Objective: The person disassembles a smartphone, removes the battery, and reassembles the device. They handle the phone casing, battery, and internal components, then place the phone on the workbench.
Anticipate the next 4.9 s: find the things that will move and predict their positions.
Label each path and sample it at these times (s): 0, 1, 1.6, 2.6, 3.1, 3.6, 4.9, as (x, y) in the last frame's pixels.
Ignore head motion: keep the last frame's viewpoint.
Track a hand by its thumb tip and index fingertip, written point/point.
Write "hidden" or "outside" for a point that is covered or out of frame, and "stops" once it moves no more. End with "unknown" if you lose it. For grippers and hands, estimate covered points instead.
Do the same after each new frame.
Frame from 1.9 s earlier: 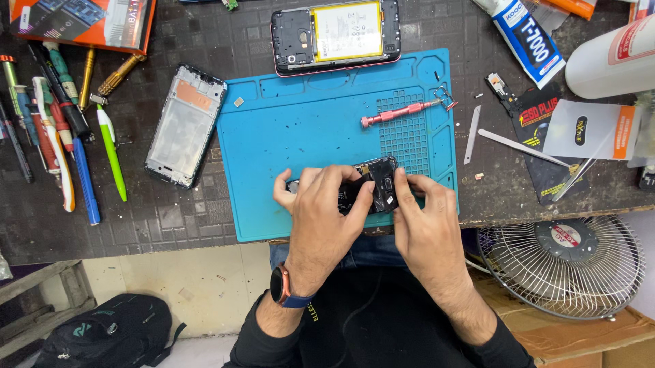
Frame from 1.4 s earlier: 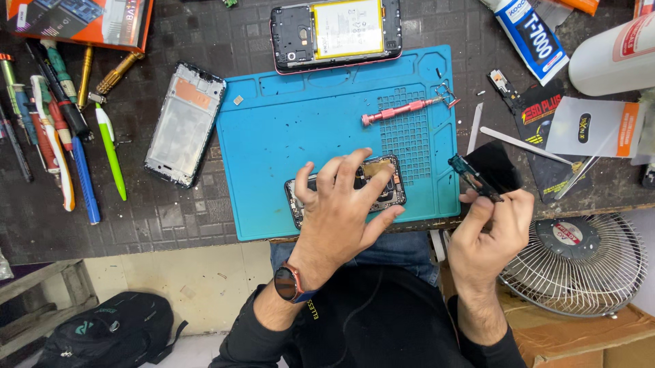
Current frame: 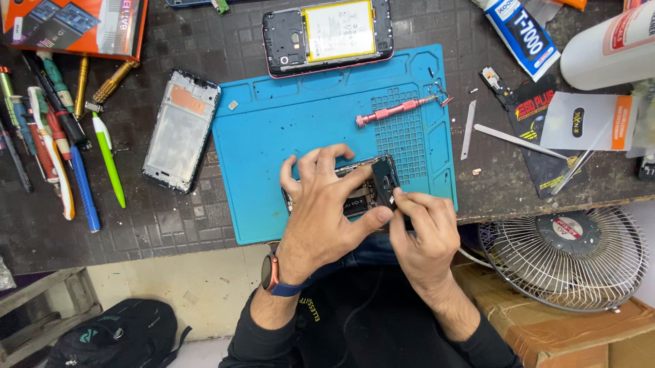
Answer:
left hand: (396, 219)/(368, 177) (384, 177)/(372, 168) (384, 162)/(371, 174) (385, 159)/(370, 169) (386, 162)/(370, 170) stops
right hand: (397, 203)/(397, 192) (395, 208)/(397, 190) (393, 210)/(396, 191) (393, 210)/(395, 189) (397, 225)/(399, 201) (391, 231)/(399, 201) (404, 232)/(382, 202)

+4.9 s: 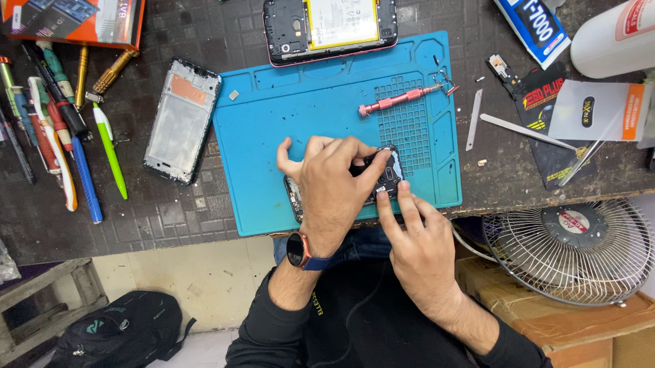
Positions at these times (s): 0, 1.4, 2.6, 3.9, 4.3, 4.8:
left hand: (391, 156)/(369, 161) (369, 168)/(348, 154) (387, 201)/(363, 164) stops
right hand: (406, 225)/(384, 195) (405, 232)/(378, 201) (369, 141)/(370, 135) (367, 150)/(373, 144) stops

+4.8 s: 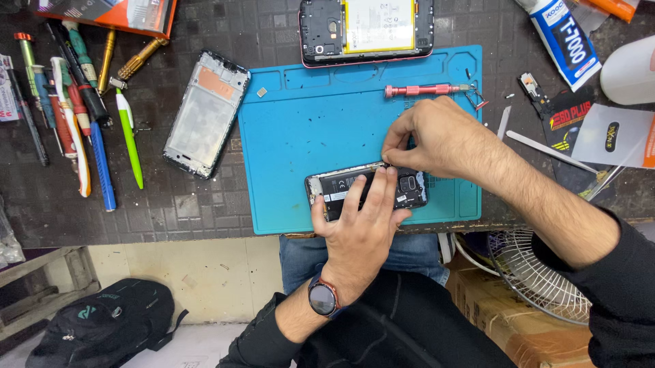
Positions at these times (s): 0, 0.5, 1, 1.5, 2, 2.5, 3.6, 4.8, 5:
opened black smartphone body: (365, 192) (367, 186) (369, 190) (368, 190) (370, 188) (368, 188) (351, 237) (366, 192) (363, 191)
black motherboard cover with flap: (406, 187) (408, 182) (408, 187) (405, 187) (405, 185) (407, 183) (380, 236) (404, 189) (400, 188)
left hand: (410, 208)/(389, 169) (402, 210)/(388, 170) (381, 213)/(379, 178) (378, 218)/(379, 194) (380, 217)/(380, 194) (359, 215)/(396, 196) (357, 269)/(341, 211) (378, 213)/(373, 168) (385, 221)/(373, 170)
right hand: (391, 155)/(392, 150) (403, 169)/(399, 144) (402, 216)/(399, 167) (404, 214)/(400, 168) (400, 211)/(402, 167) (399, 212)/(401, 165) (381, 266)/(378, 227) (403, 215)/(403, 178) (402, 216)/(404, 176)

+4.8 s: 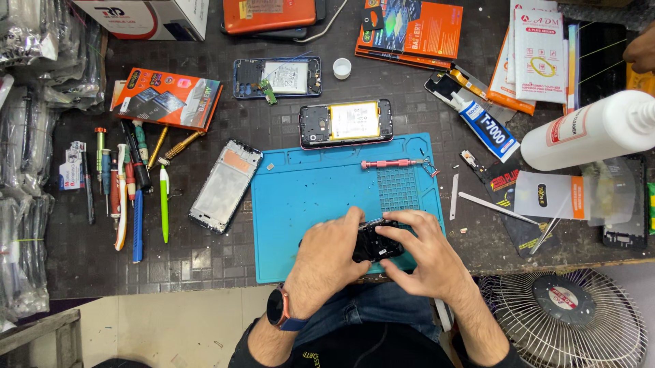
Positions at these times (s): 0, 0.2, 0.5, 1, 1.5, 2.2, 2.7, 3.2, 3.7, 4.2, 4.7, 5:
opened black smartphone body: (354, 243) (352, 243) (353, 241) (268, 218) (201, 198) (215, 193) (215, 191) (214, 190) stops
black motherboard cover with flap: (384, 239) (380, 239) (378, 231) (282, 197) (212, 178) (226, 174) (226, 173) (225, 171) (223, 173) (220, 176) (216, 170) (221, 172)
left hand: (366, 263)/(357, 224) (372, 269)/(359, 226) (369, 262)/(357, 217) (296, 236)/(257, 188) (233, 202)/(187, 168) (246, 199)/(199, 164) (244, 199)/(201, 165) (240, 196)/(200, 162) (239, 197)/(197, 164) (236, 200)/(195, 164) (231, 192)/(190, 160) (240, 200)/(196, 158)
right hand: (386, 264)/(380, 229) (385, 264)/(381, 226) (388, 218)/(386, 177) (415, 219)/(416, 205) (414, 233)/(415, 224) stops

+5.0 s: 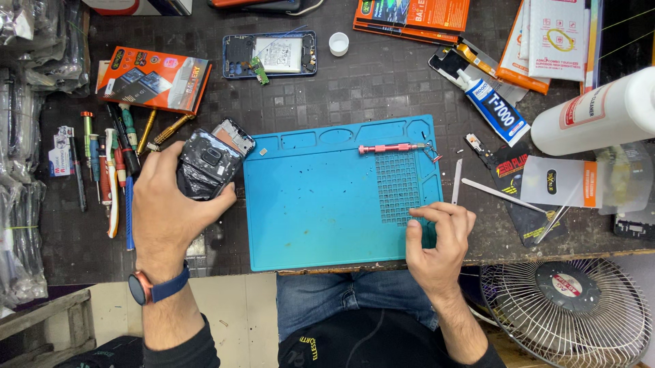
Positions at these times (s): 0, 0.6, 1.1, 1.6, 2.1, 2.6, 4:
opened black smartphone body: (199, 179) (352, 236) (353, 234) (355, 232) (362, 231) (367, 229) (213, 156)
black motherboard cover with flap: (210, 157) (384, 231) (384, 228) (388, 230) (389, 231) (395, 227) (226, 134)
left hand: (230, 186)/(182, 143) (374, 261)/(372, 202) (373, 258)/(371, 200) (377, 254)/(382, 206) (380, 229)/(378, 219) (381, 236)/(363, 217) (201, 139)/(186, 144)
right hand: (414, 221)/(415, 214) (420, 224)/(424, 218) (414, 224)/(416, 216) (399, 220)/(398, 209) (396, 223)/(397, 216) (407, 217)/(407, 209) (420, 217)/(425, 210)

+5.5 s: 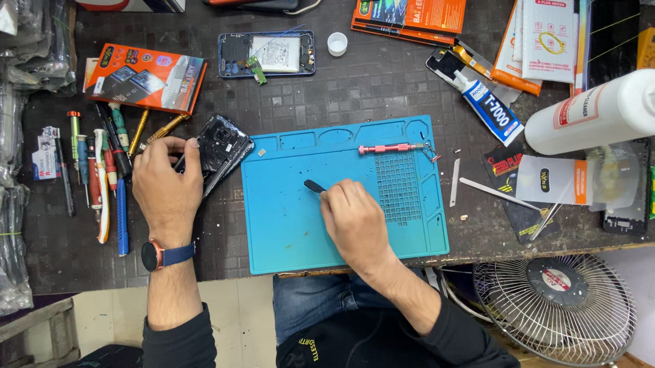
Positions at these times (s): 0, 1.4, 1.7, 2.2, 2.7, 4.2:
opened black smartphone body: (210, 159) (192, 163) stops
black motherboard cover with flap: (223, 140) (208, 139) stops
small black loudspeaker module: (318, 188) (217, 200) stops
tiny silver metal plate: (261, 152) (261, 152) (261, 152) hidden hidden (184, 160)
left hand: (195, 142)/(183, 149) (234, 188)/(213, 172) (267, 164)/(257, 146) (242, 155)/(238, 153) (186, 162)/(179, 163) (182, 167)/(177, 168)
right hand: (323, 196)/(330, 199) (257, 242)/(254, 229) (361, 212)/(358, 200) outside outside (513, 164)/(529, 151)

